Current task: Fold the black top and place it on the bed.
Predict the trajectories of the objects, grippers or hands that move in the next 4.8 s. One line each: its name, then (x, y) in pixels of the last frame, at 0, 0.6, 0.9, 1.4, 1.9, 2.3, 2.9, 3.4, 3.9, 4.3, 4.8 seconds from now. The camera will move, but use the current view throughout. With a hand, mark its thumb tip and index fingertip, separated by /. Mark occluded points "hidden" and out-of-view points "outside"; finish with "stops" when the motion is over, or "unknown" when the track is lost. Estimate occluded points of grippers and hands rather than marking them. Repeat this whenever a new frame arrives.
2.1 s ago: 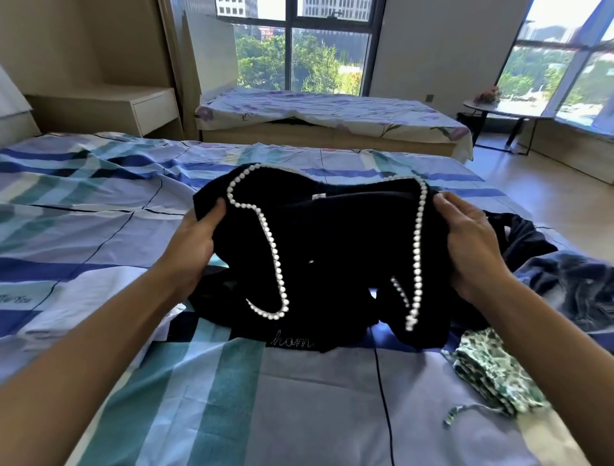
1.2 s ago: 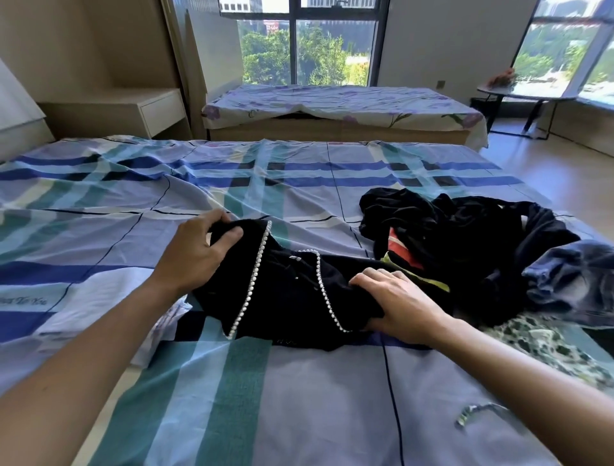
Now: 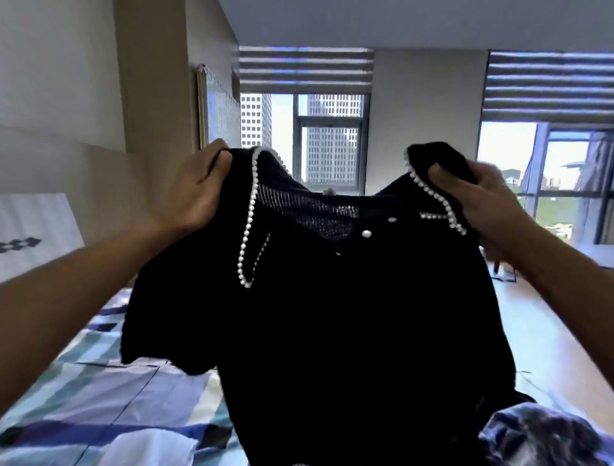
black top with pearl-trimmed collar: (341, 317) (298, 438) outside outside outside outside outside outside outside outside outside
left hand: (229, 144)/(226, 171) (251, 301)/(244, 295) (310, 423)/(307, 400) (342, 446)/(336, 434) (385, 458)/(381, 425) (309, 380)/(330, 400) (322, 438)/(313, 410) (200, 416)/(188, 410) (211, 387)/(197, 389) (226, 369)/(232, 373) (253, 459)/(250, 423)
right hand: (428, 170)/(414, 173) (344, 307)/(355, 320) (370, 420)/(387, 404) (399, 407)/(400, 405) (405, 388)/(416, 383) (336, 367)/(339, 362) (356, 382)/(350, 376) (296, 429)/(305, 424) (201, 452)/(210, 418) (227, 414)/(230, 402) (275, 415)/(288, 405)

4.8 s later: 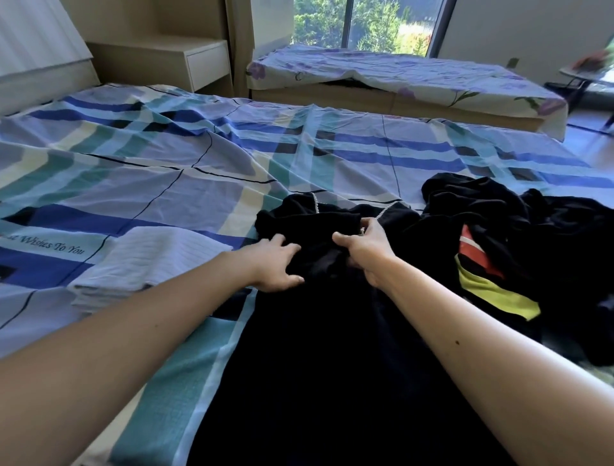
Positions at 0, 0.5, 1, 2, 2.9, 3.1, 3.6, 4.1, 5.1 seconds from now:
black top with pearl-trimmed collar: (341, 327) (362, 308) (362, 295) (367, 393) (369, 378) (371, 359) (377, 367) (382, 383) (289, 369)
left hand: (302, 279)/(297, 242) (317, 237)/(293, 198) (310, 185)/(305, 168) (257, 421)/(265, 368) (293, 261)/(285, 255) (288, 251)/(282, 246) (341, 282)/(342, 269) (394, 347)/(398, 325) (316, 302)/(319, 263)
right hand: (331, 238)/(348, 229) (403, 246)/(400, 191) (415, 191)/(413, 178) outside/(444, 420) (449, 299)/(448, 281) (451, 282)/(456, 269) (445, 307)/(461, 276) (461, 336)/(461, 275) (323, 337)/(328, 306)

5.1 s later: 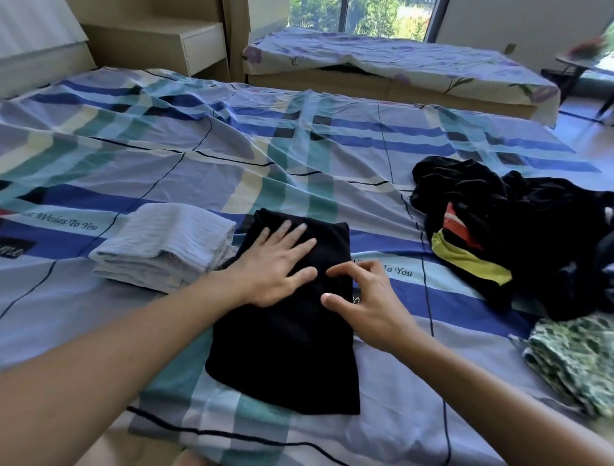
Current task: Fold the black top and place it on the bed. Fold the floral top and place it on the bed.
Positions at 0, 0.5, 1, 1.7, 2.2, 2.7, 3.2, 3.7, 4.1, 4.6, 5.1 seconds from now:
black top with pearl-trimmed collar: (290, 317) (295, 313) (301, 314) outside outside outside (93, 190) stops
green floral garment: (576, 363) (576, 363) (576, 363) (576, 363) (576, 363) (576, 363) (576, 363) (576, 363) (576, 363) outside (492, 237)
left hand: (313, 268)/(315, 236) (278, 279)/(244, 266) (297, 291)/(272, 256) outside outside/(1, 197) (40, 230)/(11, 204) (193, 155)/(185, 146) (445, 241)/(432, 227) (446, 286)/(446, 271) (454, 298)/(450, 280) (470, 264)/(449, 210)
right hand: (319, 296)/(323, 271) (316, 272)/(320, 237) (332, 292)/(325, 242) (38, 132)/(67, 105) (57, 201)/(68, 192) (31, 208)/(48, 183) (214, 149)/(217, 119) (452, 220)/(458, 189) (563, 280)/(571, 257) (541, 341)/(535, 335) (431, 223)/(422, 205)

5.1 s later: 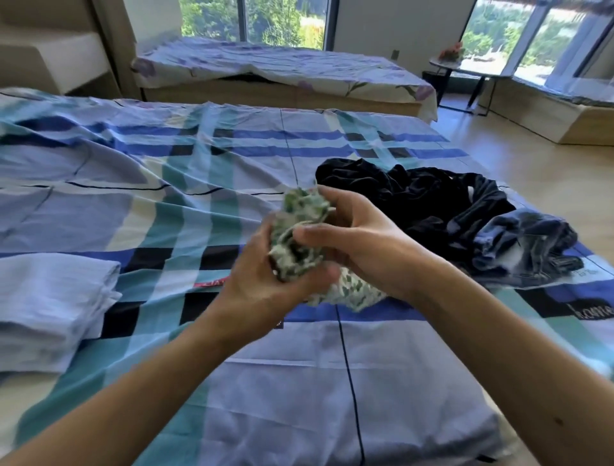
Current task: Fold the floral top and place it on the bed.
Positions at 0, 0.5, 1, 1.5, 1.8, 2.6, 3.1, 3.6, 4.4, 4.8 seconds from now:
green floral garment: (309, 255) (199, 237) (236, 299) (264, 277) (268, 227) (236, 87) (235, 68) hidden (245, 265) (240, 246)
left hand: (333, 271)/(314, 219) (103, 129)/(128, 125) (241, 232)/(254, 219) (178, 177)/(193, 191) (216, 128)/(211, 144) outside outside outside (223, 211)/(235, 211) (247, 312)/(256, 275)
right hand: (292, 237)/(285, 219) (340, 300)/(334, 289) (254, 258)/(252, 204) (317, 176)/(329, 185) (319, 83)/(329, 98) outside outside outside (267, 220)/(260, 213) (268, 305)/(261, 269)

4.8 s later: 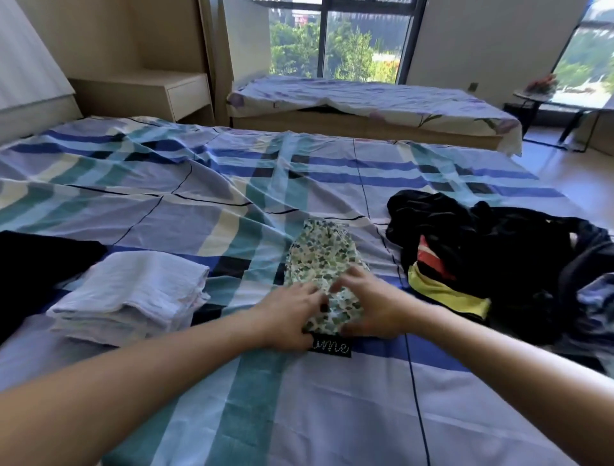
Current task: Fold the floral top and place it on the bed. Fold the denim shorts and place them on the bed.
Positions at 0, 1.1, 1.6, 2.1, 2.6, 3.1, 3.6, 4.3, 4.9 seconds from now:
green floral garment: (324, 269) (358, 363) (347, 367) (339, 368) (267, 310) (106, 276) (110, 284) (155, 281) (155, 281)
blue denim shorts: (593, 307) (593, 307) (593, 307) (593, 307) (593, 307) (593, 307) (593, 307) (593, 307) outside
left hand: (316, 334)/(327, 298) (303, 317)/(314, 318) (348, 380)/(340, 325) (340, 363)/(301, 324) (275, 297)/(276, 280) (84, 270)/(69, 265) (140, 284)/(139, 253) (324, 264)/(316, 246) (399, 328)/(392, 308)
right hand: (338, 331)/(333, 294) (375, 305)/(375, 305) (333, 358)/(340, 310) (359, 363)/(349, 336) (332, 333)/(317, 284) (161, 273)/(180, 230) (145, 288)/(164, 254) (356, 269)/(368, 219) (584, 306)/outside

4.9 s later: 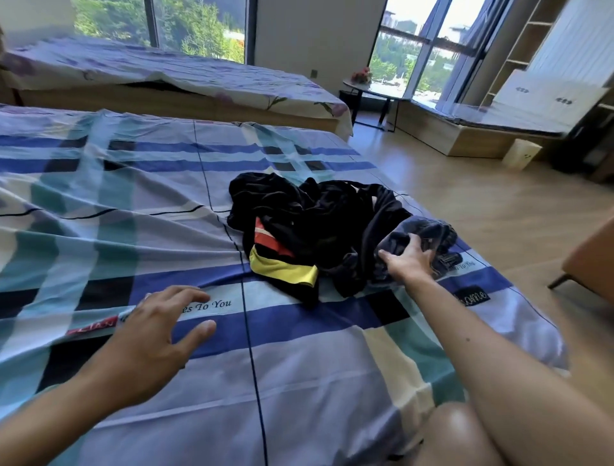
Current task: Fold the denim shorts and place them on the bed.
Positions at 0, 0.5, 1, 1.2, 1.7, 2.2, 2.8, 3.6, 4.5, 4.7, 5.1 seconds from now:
blue denim shorts: (422, 245) (369, 224) (95, 334) (86, 314) (111, 323) (4, 337) hidden hidden (112, 381) (116, 364) (120, 368)
left hand: (213, 323)/(215, 301) (224, 327)/(227, 291) (150, 289)/(166, 259) (111, 262)/(131, 256) (157, 299)/(98, 225) (104, 242)/(94, 235) (54, 138)/(29, 132) (122, 257)/(118, 211) (124, 413)/(141, 402) (124, 342)/(122, 350) (136, 356)/(168, 315)
right hand: (380, 253)/(405, 237) (396, 185)/(389, 179) (198, 285)/(197, 230) (225, 352)/(220, 246) (211, 296)/(204, 277) (225, 287)/(199, 250) (207, 144)/(217, 139) (174, 215)/(173, 188) (187, 382)/(176, 371) (189, 325)/(204, 329) (185, 328)/(223, 288)

